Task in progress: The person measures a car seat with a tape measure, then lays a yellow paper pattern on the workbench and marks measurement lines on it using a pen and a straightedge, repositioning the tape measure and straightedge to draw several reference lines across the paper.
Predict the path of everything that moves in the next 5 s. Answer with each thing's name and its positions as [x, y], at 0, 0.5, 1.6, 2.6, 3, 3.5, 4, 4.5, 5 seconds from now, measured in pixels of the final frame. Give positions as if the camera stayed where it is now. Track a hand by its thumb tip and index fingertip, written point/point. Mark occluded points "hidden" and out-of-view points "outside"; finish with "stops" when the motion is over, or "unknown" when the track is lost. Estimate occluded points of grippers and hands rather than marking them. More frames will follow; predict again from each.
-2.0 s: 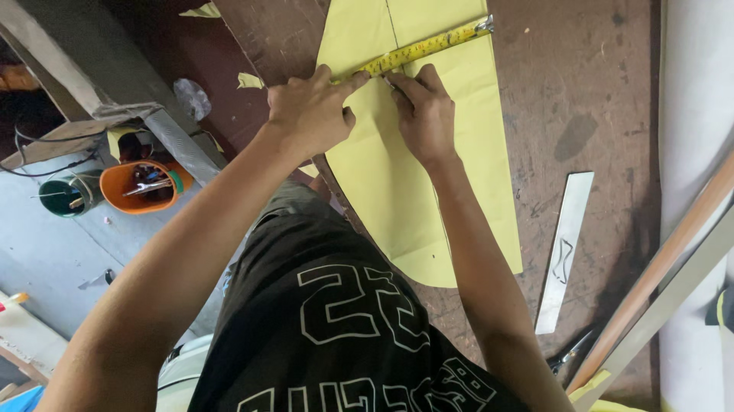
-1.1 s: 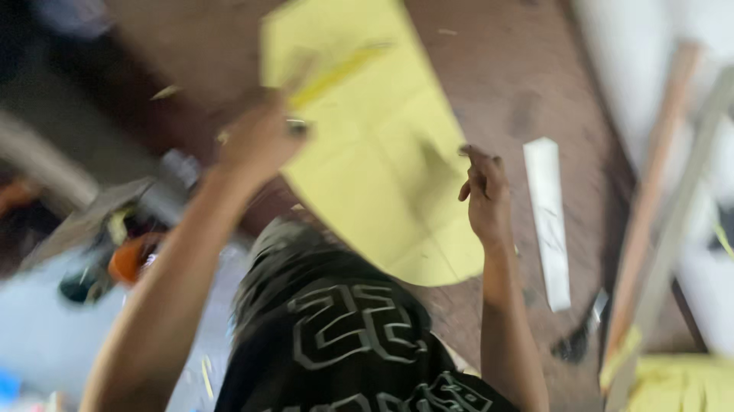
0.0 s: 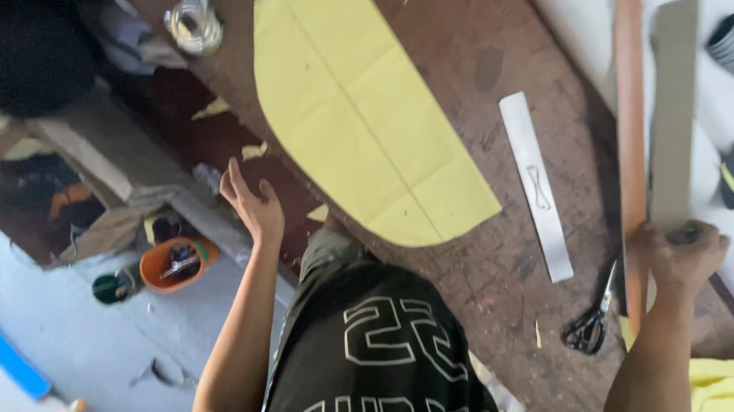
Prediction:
tape measure with yellow blade: [194, 26] [194, 26] [194, 26] [194, 26] [194, 26] [194, 26] [194, 26] [194, 26] [178, 13]
long gray-brown straightedge: [672, 143] [670, 141] [357, 135] [349, 145] [349, 140] [347, 142] [342, 138] [350, 146] [353, 144]
left hand: [264, 181]/[228, 155] [246, 173]/[213, 142] unknown
right hand: [648, 228]/[685, 229] [632, 233]/[669, 231] [432, 277]/[466, 261] [429, 281]/[453, 271] [432, 281]/[456, 272] [430, 282]/[455, 272] [423, 279]/[450, 267] [424, 279]/[451, 268] [436, 266]/[445, 261]

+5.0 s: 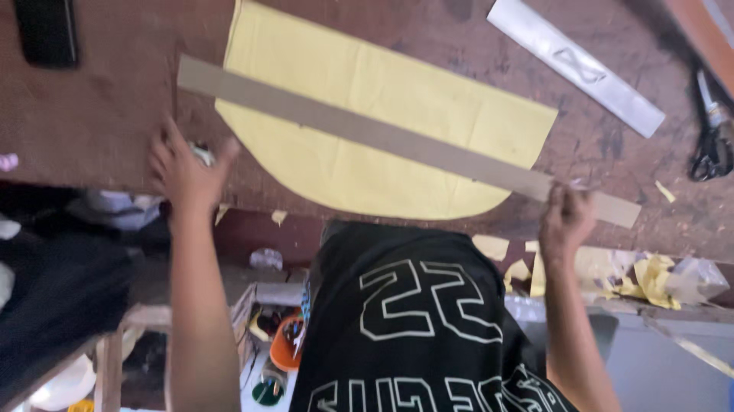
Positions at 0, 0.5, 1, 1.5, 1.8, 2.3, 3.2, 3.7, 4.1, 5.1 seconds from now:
tape measure with yellow blade: [202, 156] [199, 246] [404, 387] outside outside outside outside outside outside outside
long gray-brown straightedge: [407, 143] [336, 109] [336, 109] hidden hidden hidden hidden hidden hidden hidden
small dark pen: [576, 184] hidden hidden hidden hidden hidden outside outside outside outside
left hand: [227, 142]/[163, 114] [242, 197]/[209, 191] [397, 321]/[382, 326] [479, 388]/[473, 387] outside outside outside outside outside/[485, 404] [477, 402]/[476, 388]
right hand: [550, 189]/[555, 179] [447, 159]/[440, 144] [360, 226]/[364, 230] [398, 367]/[396, 363] outside outside outside outside outside outside

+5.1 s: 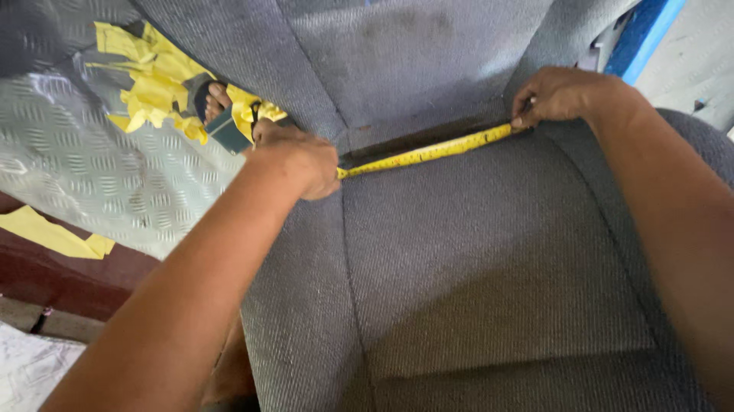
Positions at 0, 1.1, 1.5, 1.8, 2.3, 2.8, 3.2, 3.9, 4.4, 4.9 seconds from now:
tape measure with yellow blade: [413, 157] [419, 152] [417, 153] [417, 150] [422, 150] [417, 147] [412, 139] [406, 365] outside outside
left hand: [331, 181]/[307, 166] [330, 184]/[315, 166] [333, 188]/[315, 176] [331, 193]/[322, 182] [337, 184]/[319, 170] [323, 183]/[313, 172] [323, 180]/[319, 169] [417, 401]/[380, 318] outside outside
right hand: [500, 136]/[502, 126] [516, 130]/[515, 120] [527, 123]/[521, 120] [526, 120]/[520, 115] [519, 126]/[515, 121] [516, 124]/[516, 120] [529, 116]/[520, 115] [399, 300]/[388, 278] outside outside

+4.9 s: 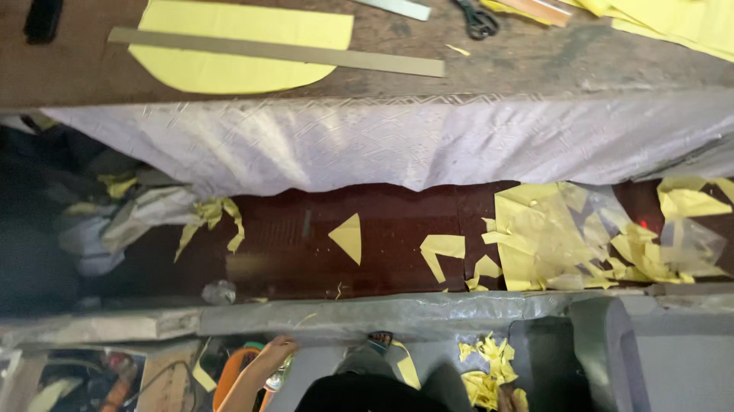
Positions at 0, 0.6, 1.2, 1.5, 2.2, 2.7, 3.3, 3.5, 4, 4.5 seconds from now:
tape measure with yellow blade: [279, 374] [308, 271] [211, 160] [71, 60] [100, 13] [86, 13] stops
long gray-brown straightedge: [278, 51] [278, 51] [278, 51] [278, 51] [278, 51] [265, 66] [257, 60] [254, 55] [239, 39] [236, 36]
small dark pen: hidden hidden [346, 136] [312, 92] [275, 100] [391, 84] [387, 82] [385, 81] [377, 68] [389, 78]
left hand: [312, 339]/[310, 337] [321, 263]/[306, 257] [221, 156]/[195, 148] [93, 64]/[57, 45] [126, 34]/[107, 11] [131, 72]/[131, 64] [136, 78]/[138, 71] [134, 76]/[136, 69] [136, 75]/[128, 51] [131, 79]/[124, 61]
right hand: [490, 356]/[489, 354] [423, 222]/[426, 221] [341, 140]/[338, 138] [304, 93]/[300, 93] [276, 106]/[280, 96] [372, 105]/[385, 85] [368, 102]/[379, 84] [365, 100]/[378, 84] [353, 94]/[368, 73] [367, 98]/[382, 78]

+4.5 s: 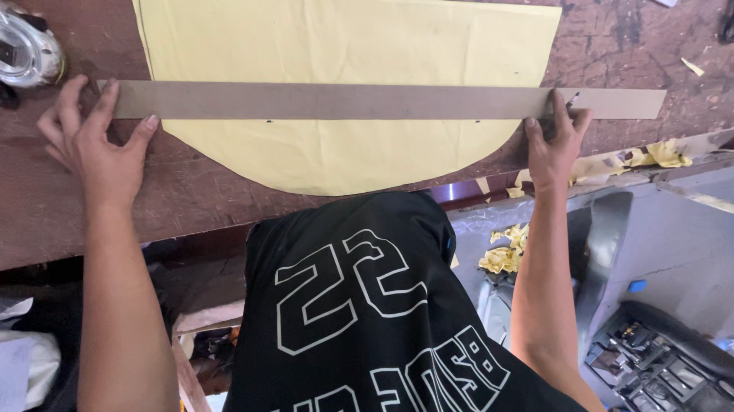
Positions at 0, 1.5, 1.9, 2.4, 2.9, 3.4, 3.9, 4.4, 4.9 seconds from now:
tape measure with yellow blade: [25, 53] [31, 25] [216, 195] [309, 207] [276, 83] [273, 70] stops
long gray-brown straightedge: [384, 102] [346, 115] stops
small dark pen: [572, 101] hidden hidden [331, 159] outside outside outside outside [358, 10]
left hand: [159, 132]/[122, 98] [93, 47]/outside [212, 188]/[202, 146] [331, 206]/[270, 160] [321, 162]/[282, 129] [321, 152]/[283, 123] stops
right hand: [529, 122]/[556, 93] [488, 141]/[493, 119] [335, 173]/[329, 167] [320, 186]/[323, 175] outside outside outside outside [341, 3]/outside

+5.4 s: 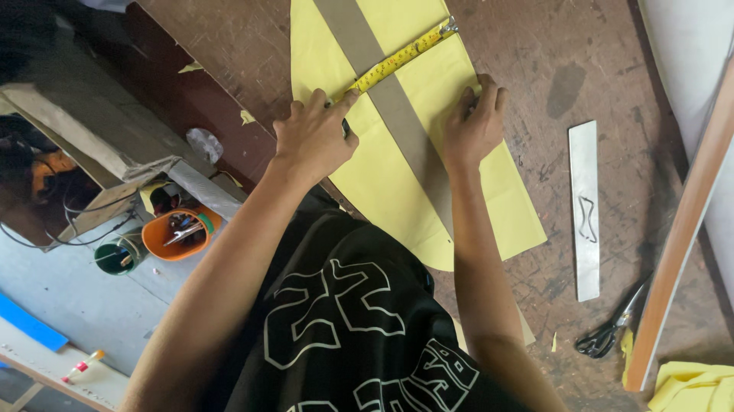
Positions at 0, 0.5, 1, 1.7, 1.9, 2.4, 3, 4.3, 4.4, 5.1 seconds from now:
tape measure with yellow blade: [397, 61] [394, 60] [394, 60] [391, 61] [391, 60] [391, 60] [389, 59] [391, 57] [400, 51] [383, 66]
small dark pen: [471, 106] [471, 105] hidden hidden hidden [454, 109] [374, 91] [366, 88] [365, 87] [408, 81]
right hand: [472, 92]/[480, 76] [470, 90]/[479, 75] [470, 91]/[478, 76] [460, 89]/[473, 61] [460, 89]/[473, 60] [442, 109]/[435, 98] [372, 94]/[368, 81] [368, 89]/[360, 83] [367, 89]/[360, 83] [397, 84]/[394, 75]

